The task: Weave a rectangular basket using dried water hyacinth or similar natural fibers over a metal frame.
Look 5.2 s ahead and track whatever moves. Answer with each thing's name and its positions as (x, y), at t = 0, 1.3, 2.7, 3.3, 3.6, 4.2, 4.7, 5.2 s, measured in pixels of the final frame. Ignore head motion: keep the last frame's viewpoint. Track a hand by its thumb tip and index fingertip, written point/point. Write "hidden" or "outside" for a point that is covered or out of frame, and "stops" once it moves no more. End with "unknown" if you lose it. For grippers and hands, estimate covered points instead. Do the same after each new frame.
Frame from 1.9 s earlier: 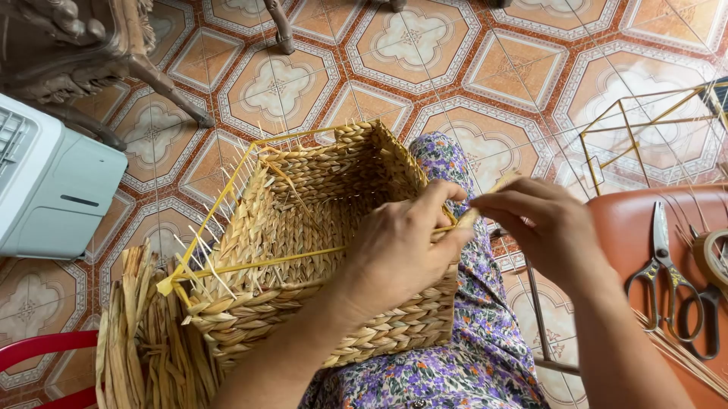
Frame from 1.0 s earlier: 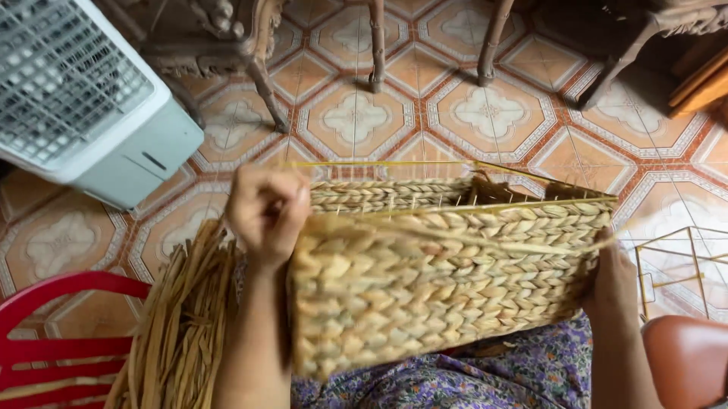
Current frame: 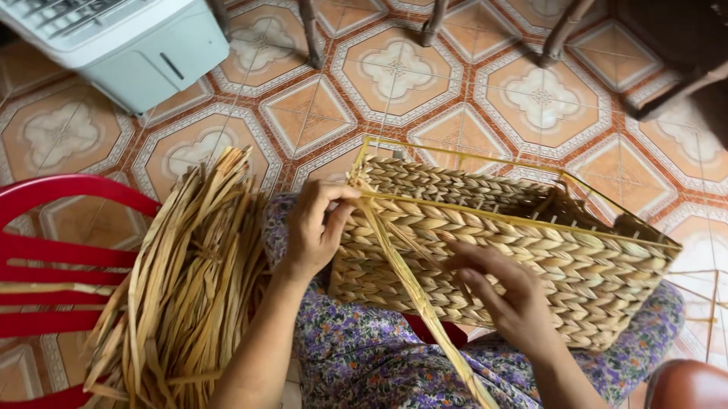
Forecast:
rectangular woven basket on yellow metal frame: (500, 250) (493, 241) (513, 242) (514, 241) (522, 241) (526, 238) stops
long flat water hyacinth strand: (427, 312) (425, 305) (435, 322) (434, 323) (430, 320) (416, 284) stops
short thin water hyacinth strand: (412, 244) (393, 272) (372, 307) (370, 303) (375, 293) (386, 289) stops
left hand: (350, 201)/(352, 195) (362, 218)/(359, 205) (368, 234)/(384, 220) (375, 226)/(390, 218) (373, 216)/(387, 208) (468, 208)/(463, 200) (464, 218)/(464, 212) (465, 222)/(464, 218)
right hand: (466, 271)/(455, 251) (443, 191)/(433, 176) (436, 171)/(417, 214) (510, 179)/(494, 174) (501, 242)/(506, 215) (492, 245)/(502, 205) (484, 252)/(484, 209) (487, 258)/(477, 227)

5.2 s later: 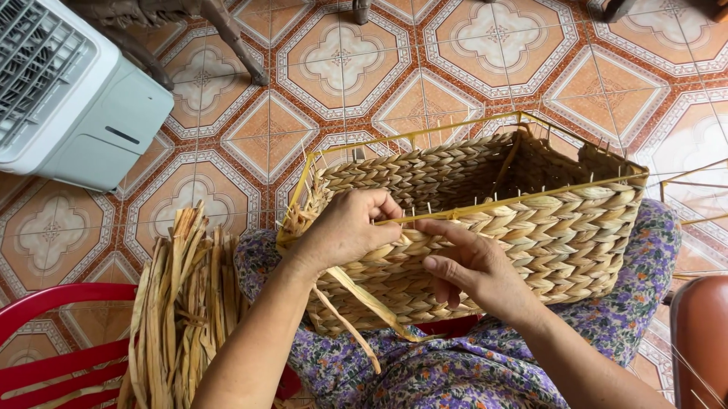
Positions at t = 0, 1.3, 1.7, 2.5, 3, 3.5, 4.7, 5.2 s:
rectangular woven basket on yellow metal frame: (469, 225) (466, 224) (465, 225) (436, 224) (439, 220) (440, 221) (441, 216) (444, 215)
left hand: (397, 231)/(398, 225) (404, 257)/(412, 214) (401, 251)/(413, 228) (458, 196)/(461, 179) (465, 214)/(476, 204) (467, 203)/(493, 166) (549, 167)/(551, 157) (563, 193)/(565, 198)
right hand: (429, 262)/(418, 227) (427, 266)/(407, 239) (428, 255)/(419, 215) (556, 174)/(561, 135) (505, 182)/(500, 186) (513, 159)/(499, 160) (610, 127)/(577, 130) (597, 138)/(555, 155)

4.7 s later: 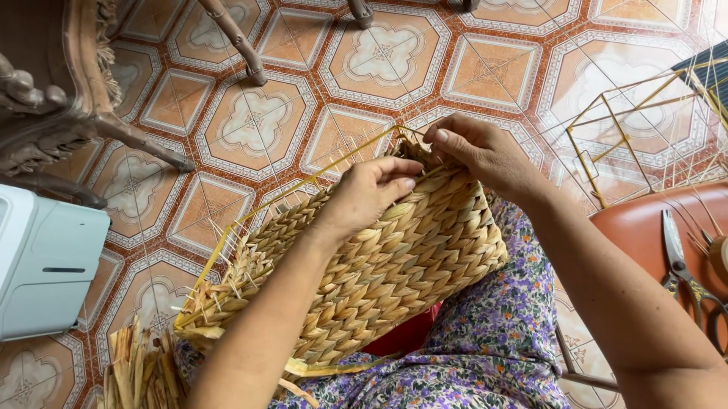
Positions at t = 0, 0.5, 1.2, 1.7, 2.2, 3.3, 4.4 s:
rectangular woven basket on yellow metal frame: (353, 252) (355, 250) (351, 255) (348, 250) (369, 273) (293, 319) (334, 293)
short thin water hyacinth strand: (296, 391) (296, 391) (296, 391) (296, 391) (296, 391) (243, 322) (269, 299)
left hand: (414, 183)/(419, 169) (430, 205)/(442, 204) (419, 204)/(437, 166) (405, 176)/(413, 154) (222, 373)/(225, 367) (193, 347)/(186, 344) (211, 340)/(208, 328)
right hand: (439, 137)/(427, 141) (439, 147)/(425, 165) (473, 161)/(472, 160) (468, 181)/(468, 182) (458, 227)/(453, 221) (175, 386)/(162, 379) (249, 324)/(253, 304)

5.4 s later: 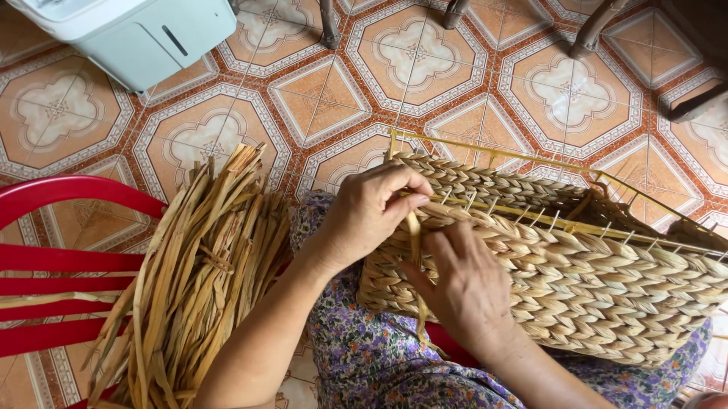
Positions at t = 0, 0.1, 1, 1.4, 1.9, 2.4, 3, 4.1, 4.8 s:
rectangular woven basket on yellow metal frame: (535, 259) (535, 258) (518, 256) (516, 256) (516, 257) (520, 258) (522, 257) (531, 254) (538, 255)
long flat water hyacinth strand: (419, 284) (418, 266) (467, 300) (458, 297) (518, 228) (527, 237) (496, 275) (474, 284) (469, 291)
short thin water hyacinth strand: hidden hidden (439, 185) (397, 294) (401, 294) (398, 291) (392, 285) (449, 187) (485, 214)
left hand: (428, 199)/(425, 190) (417, 196)/(416, 190) (401, 212)/(400, 190) (389, 206)/(392, 196) (412, 212)/(406, 206) (416, 209)/(407, 215) (400, 205)/(391, 202) (427, 190)/(426, 185) (440, 199)/(444, 194)
right hand: (408, 265)/(433, 250) (415, 266)/(426, 253) (468, 175)/(478, 174) (440, 266)/(458, 242) (479, 208)/(480, 196) (485, 204)/(488, 192) (468, 254)/(468, 250) (436, 221)/(442, 210) (497, 234)/(516, 227)

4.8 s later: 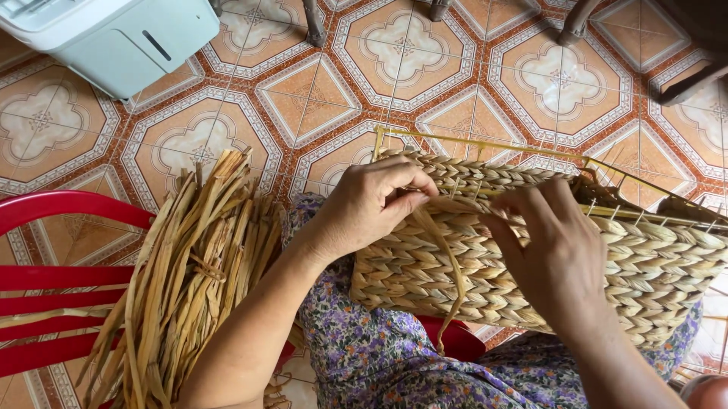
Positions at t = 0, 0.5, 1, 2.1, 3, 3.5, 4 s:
rectangular woven basket on yellow metal frame: (526, 245) (534, 240) (543, 235) (550, 236) (546, 236) (544, 235) (533, 241)
long flat water hyacinth strand: (460, 284) (529, 206) (549, 196) (536, 224) (508, 300) (508, 304) (494, 291)
short thin water hyacinth strand: (472, 207) (454, 212) (434, 217) (489, 216) (493, 202) (490, 213) (492, 218)
left hand: (424, 195)/(427, 189) (446, 209)/(445, 201) (424, 187)/(425, 184) (447, 214)/(446, 210) (456, 205)/(450, 203) (463, 225)/(468, 213) (375, 174)/(368, 155)
right hand: (483, 227)/(502, 218) (547, 196)/(549, 172) (445, 225)/(443, 213) (518, 231)/(516, 226) (504, 224)/(511, 183) (508, 220)/(513, 213) (519, 229)/(531, 218)

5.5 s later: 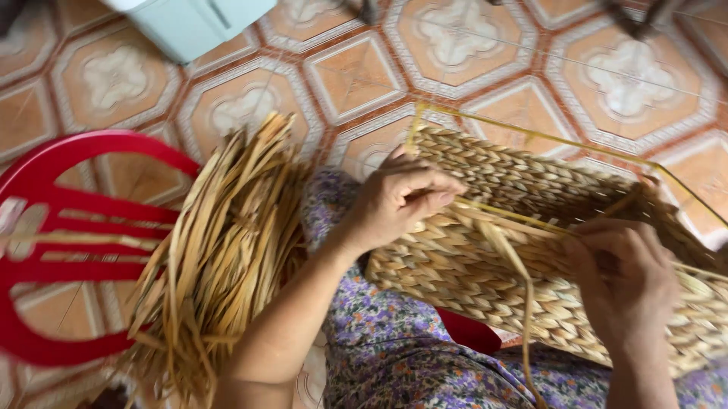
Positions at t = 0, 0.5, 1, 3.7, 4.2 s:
rectangular woven basket on yellow metal frame: (540, 252) (531, 242) (525, 236) (514, 237) (509, 236)
short thin water hyacinth strand: (523, 228) (545, 227) (562, 226) (555, 216) (544, 224)
left hand: (453, 205)/(450, 201) (246, 224)/(245, 218) (258, 195)/(256, 195) (284, 177)/(284, 171) (259, 165)/(255, 162)

